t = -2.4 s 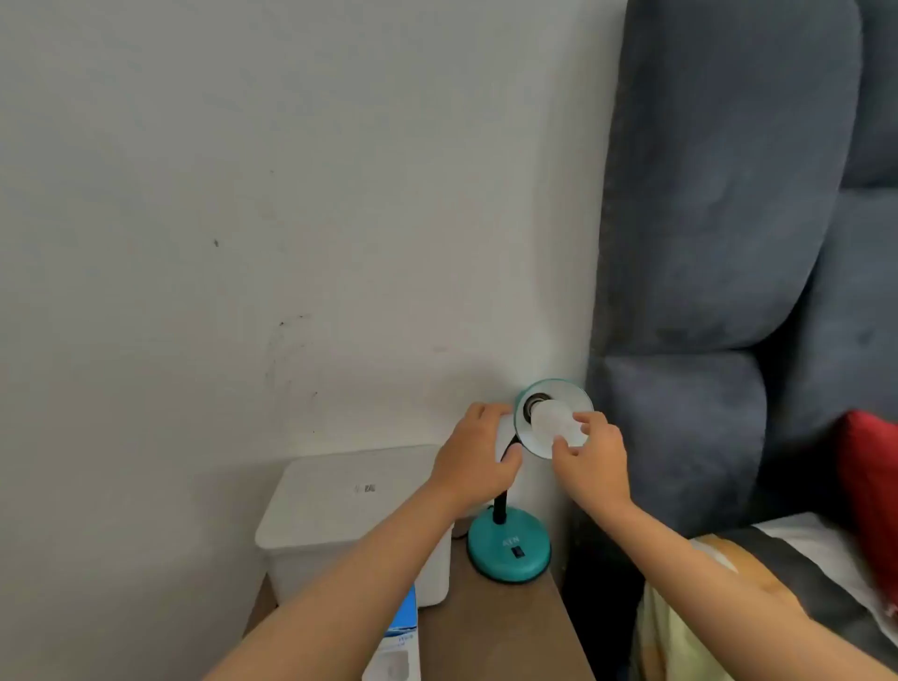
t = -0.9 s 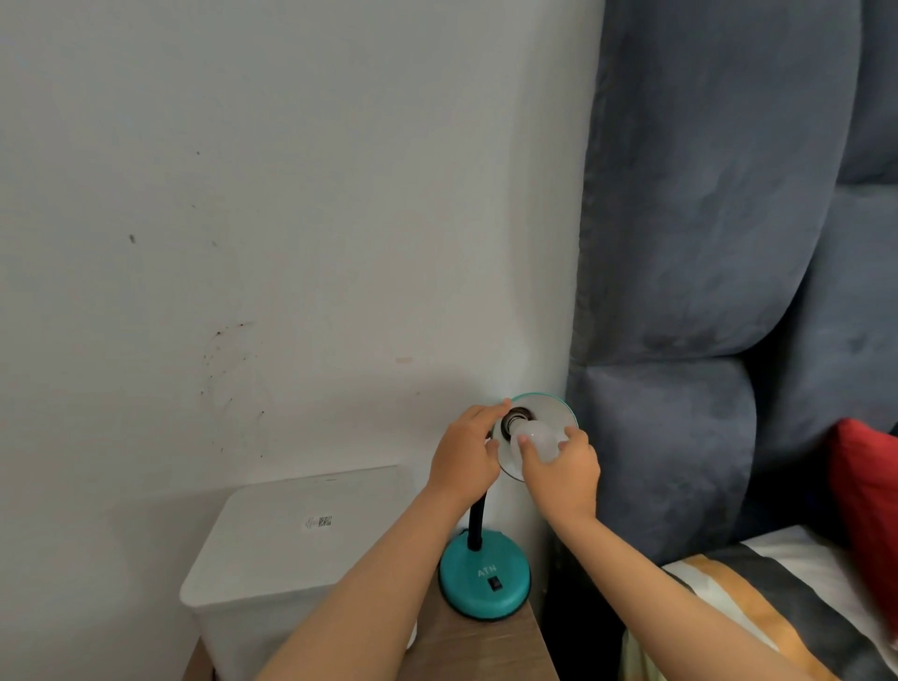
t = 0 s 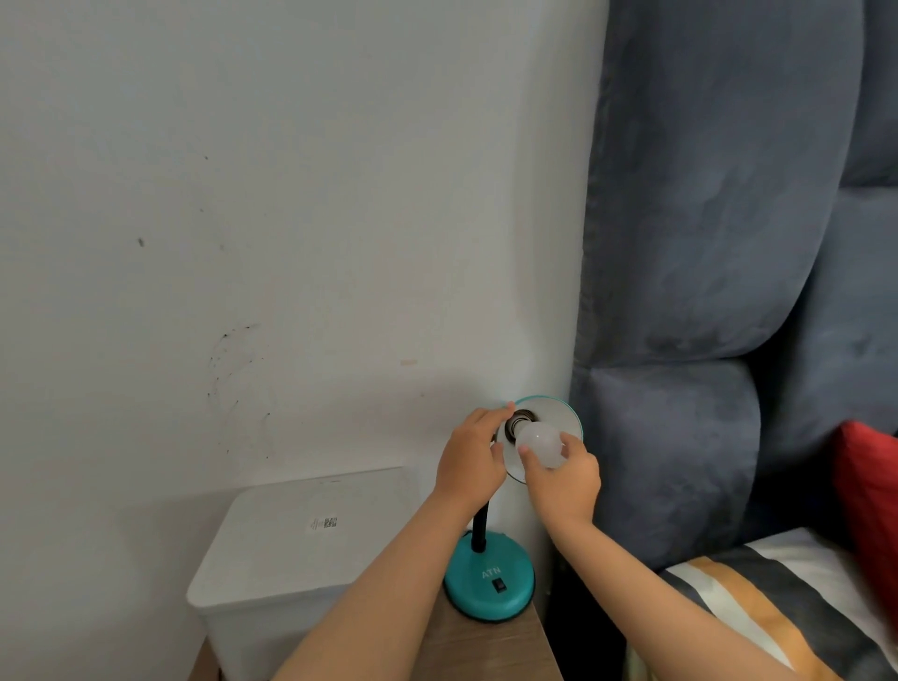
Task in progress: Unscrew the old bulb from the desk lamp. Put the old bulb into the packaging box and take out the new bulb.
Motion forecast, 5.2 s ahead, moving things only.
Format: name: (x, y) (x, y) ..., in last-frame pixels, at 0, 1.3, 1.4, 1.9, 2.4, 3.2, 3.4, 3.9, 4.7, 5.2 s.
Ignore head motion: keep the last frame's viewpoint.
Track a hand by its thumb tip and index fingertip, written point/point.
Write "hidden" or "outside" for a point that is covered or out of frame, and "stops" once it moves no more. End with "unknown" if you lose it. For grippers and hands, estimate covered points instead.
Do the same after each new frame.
white light bulb: (539, 442) (537, 445) (537, 444) (543, 443) (544, 438) (554, 442) (560, 439) (472, 627) outside outside
left hand: (494, 443)/(513, 403) (494, 447)/(513, 406) (494, 447)/(513, 406) (496, 446)/(514, 405) (495, 445)/(514, 406) (496, 444)/(513, 403) (505, 447)/(503, 398) (401, 581)/(390, 537) outside/(326, 662) outside/(324, 680)
right hand: (523, 449)/(560, 430) (528, 467)/(537, 422) (529, 467)/(538, 422) (523, 443)/(540, 421) (522, 432)/(562, 427) (539, 463)/(556, 427) (539, 455)/(565, 414) (455, 640)/(486, 595) outside outside/(395, 639)

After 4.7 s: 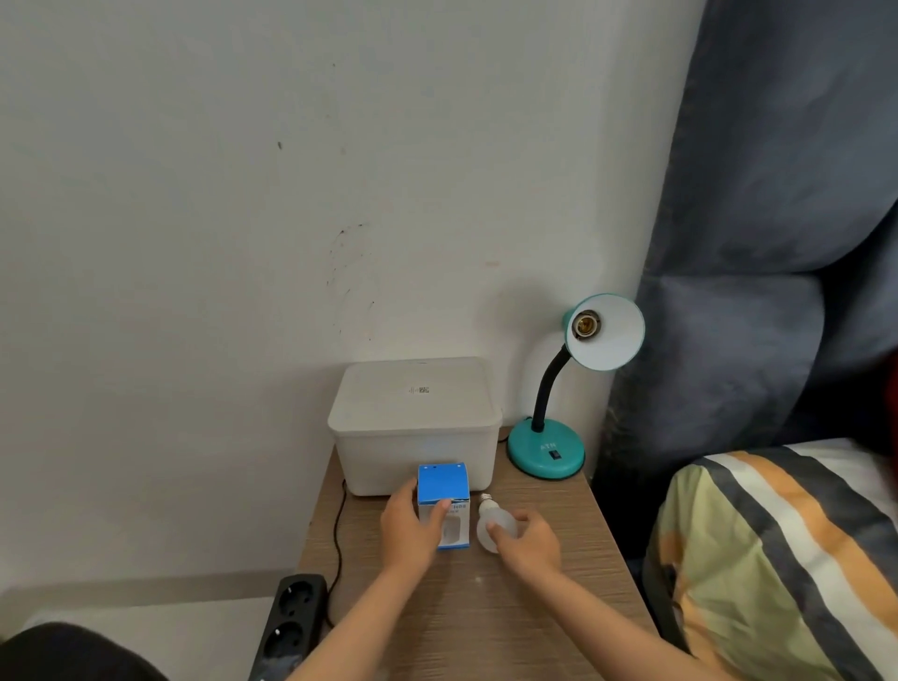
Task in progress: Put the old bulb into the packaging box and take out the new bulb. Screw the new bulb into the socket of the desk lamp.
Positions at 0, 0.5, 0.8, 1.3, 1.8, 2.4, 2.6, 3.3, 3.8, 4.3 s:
white light bulb: hidden hidden hidden (441, 485) (439, 494) (466, 466) (492, 494) (473, 504) (548, 463) (635, 344)
left hand: (448, 501)/(429, 477) (447, 501)/(429, 488) (448, 501)/(428, 486) (447, 510)/(426, 453) (442, 520)/(424, 456) (441, 516)/(421, 457) (441, 514)/(416, 458) (440, 515)/(428, 482) (462, 454)/(449, 423) (576, 344)/(564, 312)
right hand: (487, 524)/(513, 513) (462, 496)/(478, 469) (450, 498)/(459, 477) (455, 491)/(459, 454) (435, 504)/(445, 467) (461, 449)/(470, 436) (476, 444)/(487, 463) (448, 499)/(458, 485) (545, 444)/(548, 428) (618, 356)/(645, 324)

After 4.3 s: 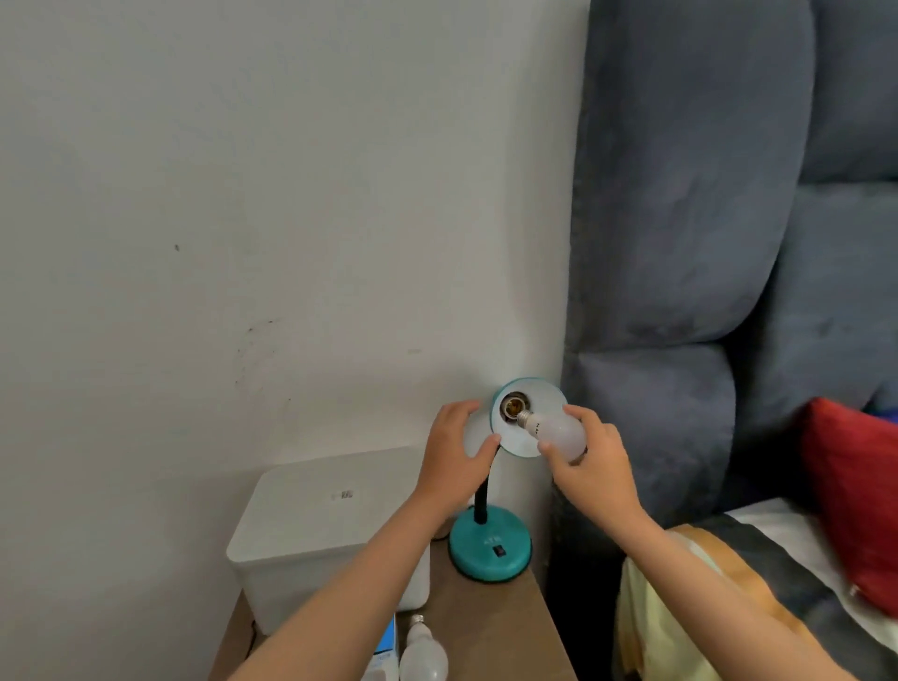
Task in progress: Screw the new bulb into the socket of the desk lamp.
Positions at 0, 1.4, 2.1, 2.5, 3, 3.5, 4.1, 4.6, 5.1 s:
white light bulb: (556, 433) (535, 419) stops
left hand: (498, 436)/(484, 402) (493, 427)/(507, 390) stops
right hand: (540, 447)/(564, 409) (524, 416)/(552, 407) (522, 417)/(550, 402) (526, 411)/(555, 410) (517, 421)/(545, 396) (523, 421)/(546, 404) (518, 423)/(537, 391) (526, 416)/(551, 407) (520, 424)/(542, 395)

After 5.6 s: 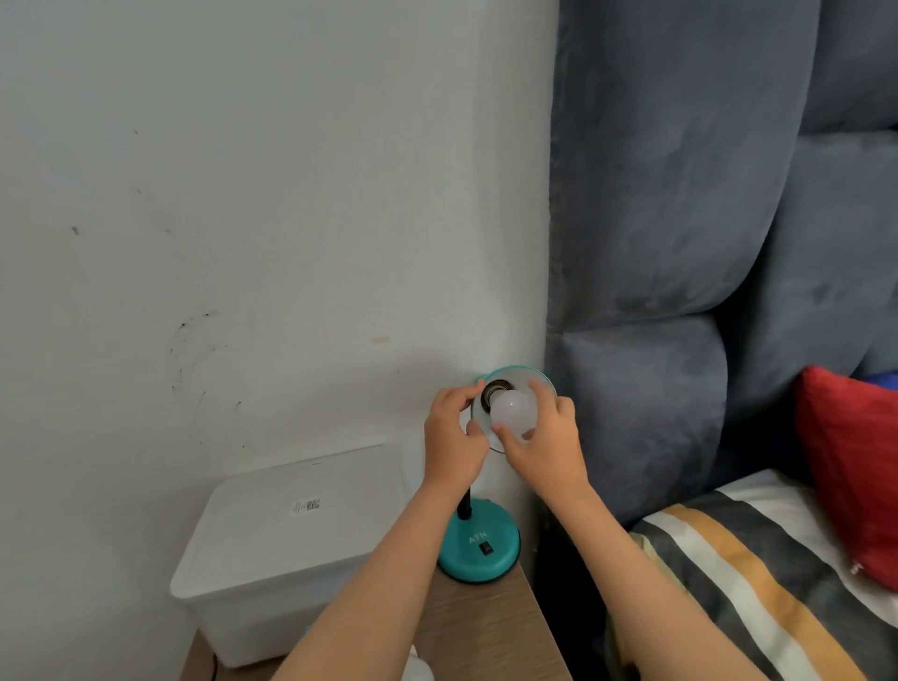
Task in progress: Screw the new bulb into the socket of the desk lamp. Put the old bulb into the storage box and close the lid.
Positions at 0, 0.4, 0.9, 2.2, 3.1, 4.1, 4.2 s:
white storage box lid: (303, 513) (303, 513) (303, 513) (303, 513) (291, 503) outside outside
left hand: (470, 425)/(485, 385) (469, 425)/(484, 385) (470, 429)/(487, 388) (413, 485)/(402, 445) (260, 570)/(194, 518) outside outside
right hand: (497, 423)/(527, 385) (496, 424)/(520, 385) (498, 413)/(534, 397) (463, 469)/(470, 444) (313, 564)/(369, 484) outside outside

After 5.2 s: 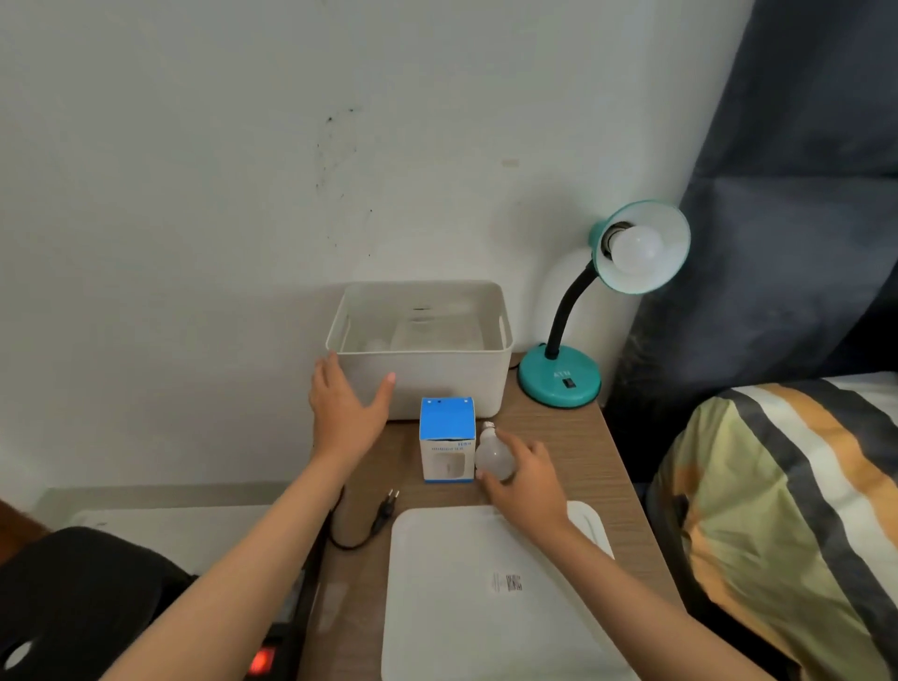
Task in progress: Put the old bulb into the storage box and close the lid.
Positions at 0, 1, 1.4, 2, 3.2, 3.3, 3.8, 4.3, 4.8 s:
white light bulb: (494, 455) (446, 306) (441, 306) (443, 305) (443, 305) (443, 305) hidden hidden hidden
white storage box lid: (502, 594) (502, 594) (502, 594) (502, 594) (465, 391) (445, 361) (423, 314) (428, 320) (429, 321)
left hand: (393, 374)/(330, 350) (380, 343)/(326, 332) (379, 344)/(325, 331) (432, 482)/(388, 452) (390, 423)/(362, 397) (374, 384)/(350, 363) (364, 320)/(340, 311) (368, 326)/(350, 327) (378, 318)/(359, 291)
right hand: (477, 470)/(498, 425) (451, 318)/(459, 289) (461, 311)/(465, 285) (519, 473)/(527, 431) (527, 421)/(554, 383) (501, 382)/(528, 351) (459, 317)/(483, 310) (461, 326)/(486, 306) (447, 314)/(479, 285)

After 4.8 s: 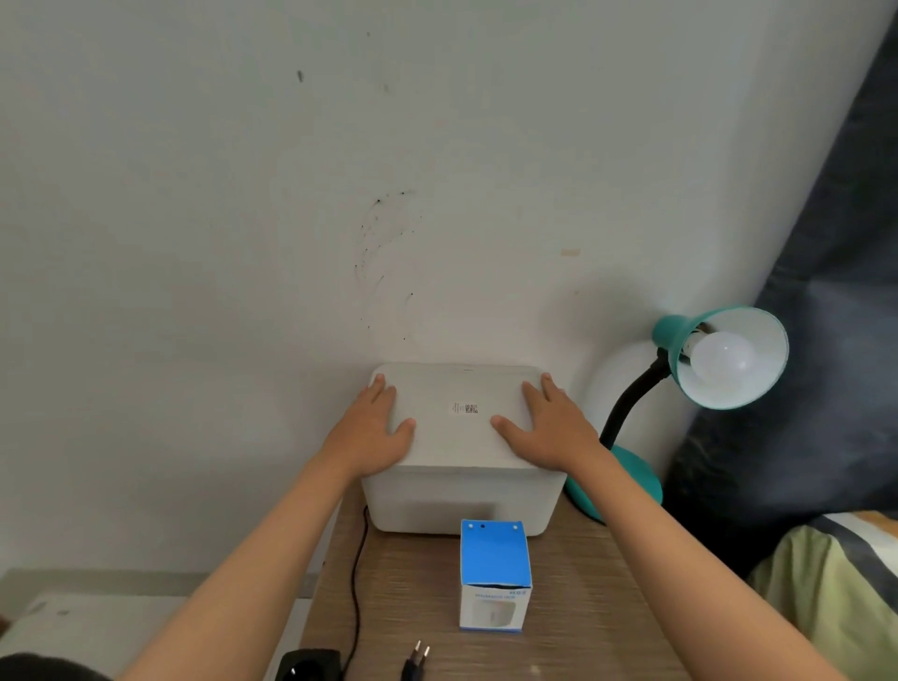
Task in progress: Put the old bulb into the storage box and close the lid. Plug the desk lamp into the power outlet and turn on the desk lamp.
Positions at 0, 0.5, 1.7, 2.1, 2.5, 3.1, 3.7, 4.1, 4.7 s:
black power plug with cord: (414, 666) (414, 666) outside outside (357, 666) outside outside outside outside
left hand: (413, 417)/(391, 380) (413, 419)/(392, 384) outside outside outside outside outside outside outside/(533, 680)
right hand: (493, 416)/(526, 378) (500, 411)/(524, 396) outside outside (341, 671)/(355, 652) outside/(303, 666) outside/(302, 676) outside/(303, 673) outside/(594, 667)

